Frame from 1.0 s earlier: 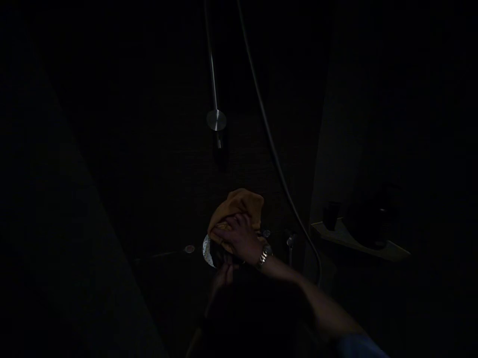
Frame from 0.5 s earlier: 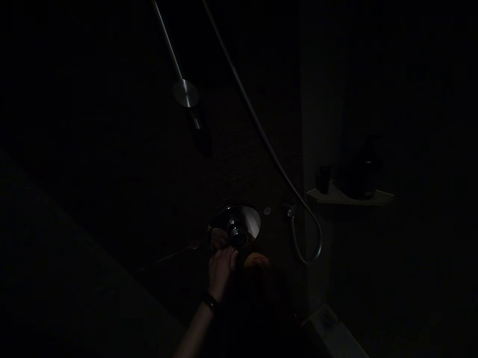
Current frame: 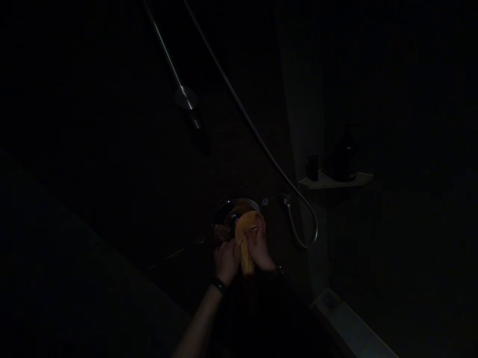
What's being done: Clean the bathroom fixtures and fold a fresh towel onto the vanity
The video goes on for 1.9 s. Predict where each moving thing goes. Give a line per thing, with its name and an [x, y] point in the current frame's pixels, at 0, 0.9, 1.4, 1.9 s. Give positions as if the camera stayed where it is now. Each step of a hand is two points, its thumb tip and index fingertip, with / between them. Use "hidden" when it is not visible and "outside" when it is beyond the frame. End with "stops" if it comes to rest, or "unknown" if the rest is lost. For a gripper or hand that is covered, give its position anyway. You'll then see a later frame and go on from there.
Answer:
orange cleaning cloth: [246, 231] [257, 213] [231, 261] hidden
left hand: [235, 247]/[238, 246] [207, 286]/[205, 282] [204, 267]/[198, 264] [212, 275]/[209, 273]
right hand: [248, 232]/[252, 220] [256, 226]/[256, 213] [220, 268]/[212, 249] unknown

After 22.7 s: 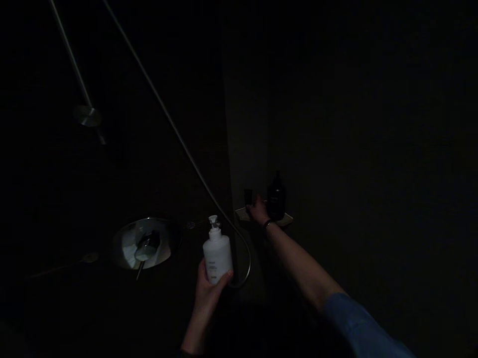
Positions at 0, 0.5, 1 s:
small black tube: [249, 197] [283, 214] [274, 222]
white pump bottle: [217, 256] [251, 194] [257, 200]
left hand: [230, 268]/[211, 256] [258, 209]/[247, 198] [260, 220]/[250, 208]

